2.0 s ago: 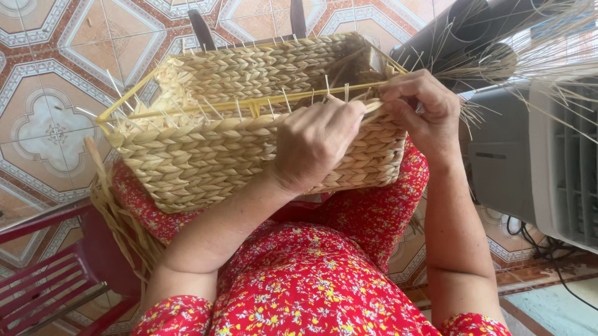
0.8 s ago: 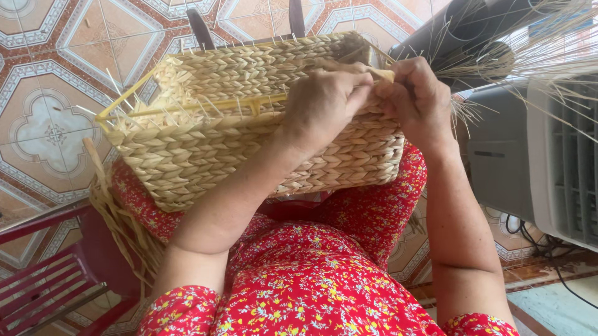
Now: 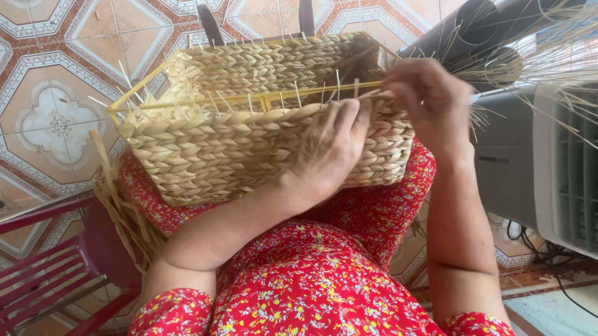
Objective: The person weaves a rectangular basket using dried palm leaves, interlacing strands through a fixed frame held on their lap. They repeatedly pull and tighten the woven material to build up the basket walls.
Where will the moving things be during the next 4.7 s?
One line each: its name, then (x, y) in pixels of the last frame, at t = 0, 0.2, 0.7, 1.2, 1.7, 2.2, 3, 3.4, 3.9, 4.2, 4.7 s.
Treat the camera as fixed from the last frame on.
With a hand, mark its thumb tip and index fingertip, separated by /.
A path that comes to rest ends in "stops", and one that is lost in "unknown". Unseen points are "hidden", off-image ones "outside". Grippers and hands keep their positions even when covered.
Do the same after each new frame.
rectangular woven basket with yellow frame: (264, 121) (265, 120) (266, 122) (272, 121) (308, 115) (316, 109) (306, 111) (297, 117) (272, 122) (272, 122) (267, 125)
dried palm leaf strand: hidden hidden hidden hidden hidden (120, 195) (69, 217) (78, 203) (193, 166) (220, 167) (194, 157)
left hand: (351, 122)/(353, 101) (345, 103)/(346, 100) (368, 98)/(364, 102) (342, 107)/(332, 109) (49, 176)/(44, 167) (119, 187)/(105, 199) (60, 265)/(71, 264) (69, 248)/(71, 240) (141, 206)/(140, 191) (176, 178)/(173, 167) (324, 149)/(323, 123)
right hand: (392, 76)/(391, 69) (374, 95)/(371, 87) (373, 90)/(375, 86) (364, 92)/(368, 90) (453, 102)/(451, 98) (450, 119)/(441, 120) (404, 121)/(399, 117) (373, 131)/(363, 131) (276, 144)/(284, 117) (311, 133)/(317, 128) (349, 133)/(351, 128)

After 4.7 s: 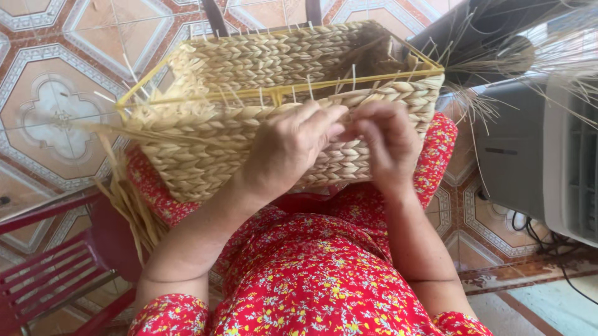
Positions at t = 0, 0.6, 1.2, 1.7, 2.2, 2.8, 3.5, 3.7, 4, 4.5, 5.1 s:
dried palm leaf strand: (210, 143) (214, 136) (208, 137) (207, 143) (210, 150) (312, 177) (208, 123) (205, 113) (200, 94) (278, 41) (196, 94)
left hand: (342, 135)/(341, 108) (364, 95)/(362, 89) (368, 95)/(362, 90) (341, 110)/(342, 102) (342, 93)/(342, 75) (324, 101)/(317, 100) (323, 94)/(322, 88) (332, 113)/(312, 106) (316, 110)/(313, 108) (333, 93)/(333, 93) (306, 121)/(287, 113)
right hand: (366, 118)/(368, 113) (378, 92)/(386, 90) (373, 100)/(376, 97) (377, 88)/(374, 80) (358, 83)/(361, 79) (354, 93)/(347, 91) (341, 106)/(341, 87) (336, 93)/(341, 83) (346, 90)/(349, 84) (349, 83)/(351, 79) (343, 90)/(342, 86)

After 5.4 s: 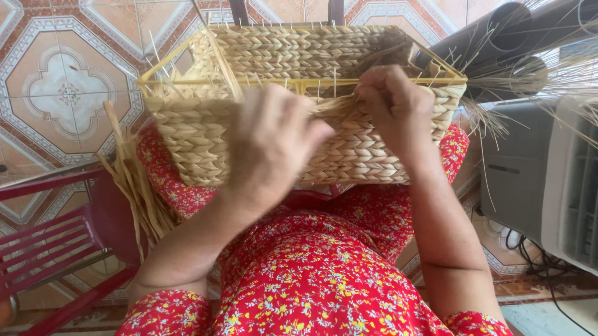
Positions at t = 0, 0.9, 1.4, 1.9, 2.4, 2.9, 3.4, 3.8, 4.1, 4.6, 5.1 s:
rectangular woven basket with yellow frame: (301, 106) (301, 111) (301, 110) (300, 110) (324, 112) (320, 108) (324, 110) (304, 111) stops
dried palm leaf strand: (229, 79) (240, 92) (242, 91) (276, 155) (278, 143) (278, 143) (278, 143) (278, 143) (278, 143) (278, 143) (233, 162)
dried palm leaf strand: hidden hidden hidden hidden hidden (120, 172) (88, 162) (191, 165) (236, 170) (231, 153) (230, 153)
left hand: (326, 128)/(303, 115) (344, 87)/(339, 90) (313, 107)/(302, 105) (252, 196)/(240, 173) (100, 210)/(95, 205) (127, 181)/(120, 185) (99, 191)/(105, 189) (146, 199)/(145, 195) (195, 190)/(190, 183) (319, 157)/(321, 127) (340, 115)/(334, 103)
right hand: (366, 84)/(371, 79) (358, 87)/(360, 83) (346, 97)/(344, 95) (372, 89)/(367, 83) (455, 104)/(452, 102) (448, 112)/(444, 108) (436, 120)/(434, 117) (286, 181)/(287, 141) (303, 153)/(309, 146) (328, 145)/(329, 145) (356, 106)/(364, 105)

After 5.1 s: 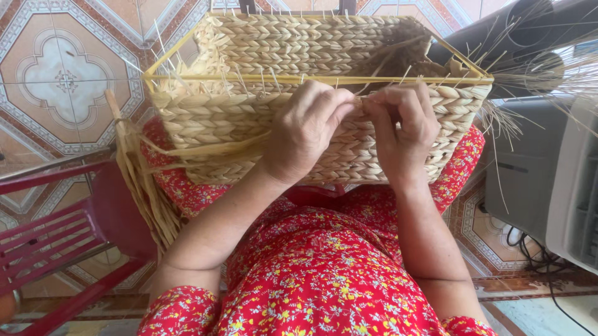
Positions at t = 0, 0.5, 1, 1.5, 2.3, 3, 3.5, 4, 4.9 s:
dried palm leaf strand: (238, 154) (239, 154) (235, 157) (270, 147) (328, 130) hidden hidden (305, 158) (305, 158)
dried palm leaf strand: (238, 146) (239, 143) (234, 149) (194, 152) (226, 95) (219, 127) (215, 99) (230, 101) (261, 134)
left hand: (353, 108)/(349, 95) (356, 104)/(353, 92) (349, 130)/(346, 102) (332, 94)/(332, 89) (325, 107)/(318, 94) (311, 93)/(311, 92) (302, 103)/(300, 99) (300, 91)/(303, 82) (332, 101)/(328, 88)
right hand: (369, 99)/(378, 98) (369, 114)/(375, 113) (367, 79)/(371, 80) (346, 100)/(348, 85) (346, 88)/(339, 83) (335, 102)/(331, 82) (332, 83)/(334, 74) (353, 108)/(332, 84) (324, 84)/(312, 83)

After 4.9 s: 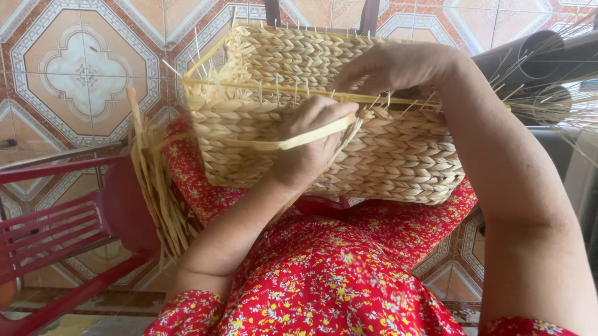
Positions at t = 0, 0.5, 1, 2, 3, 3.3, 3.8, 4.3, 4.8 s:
dried palm leaf strand: (285, 145) (288, 175) (347, 145) (339, 99) (205, 229) (218, 68) (199, 60) (272, 81) (258, 139)
left hand: (355, 118)/(353, 106) (358, 123)/(354, 110) (355, 117)/(350, 104) (339, 109)/(335, 101) (46, 260)/outside (261, 127)/(244, 85) (94, 48)/(120, 35) (321, 122)/(324, 120) (301, 132)/(312, 129)
right hand: (347, 101)/(334, 99) (367, 91)/(351, 89) (355, 100)/(342, 95) (340, 92)/(331, 90) (360, 53)/(347, 49) (382, 67)/(378, 50) (324, 106)/(325, 89) (329, 128)/(328, 117) (357, 108)/(369, 76)

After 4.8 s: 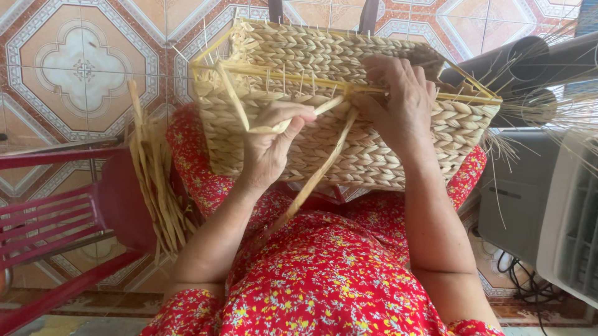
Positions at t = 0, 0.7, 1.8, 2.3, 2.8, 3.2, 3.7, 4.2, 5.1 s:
dried palm leaf strand: (313, 182) (313, 182) (352, 31) (236, 93) (212, 76) (227, 74) (211, 68) (261, 131) (209, 104)
dried palm leaf strand: (257, 129) (252, 113) (239, 118) (286, 128) (305, 105) (258, 64) (213, 81) (221, 108) (248, 46)
right hand: (355, 100)/(367, 68) (454, 116)/(450, 110) (362, 83)/(366, 78) (349, 89)/(352, 90) (337, 99)/(333, 86) (341, 86)/(345, 82) (332, 94)/(329, 92) (336, 81)/(340, 82) (334, 83)/(335, 81)

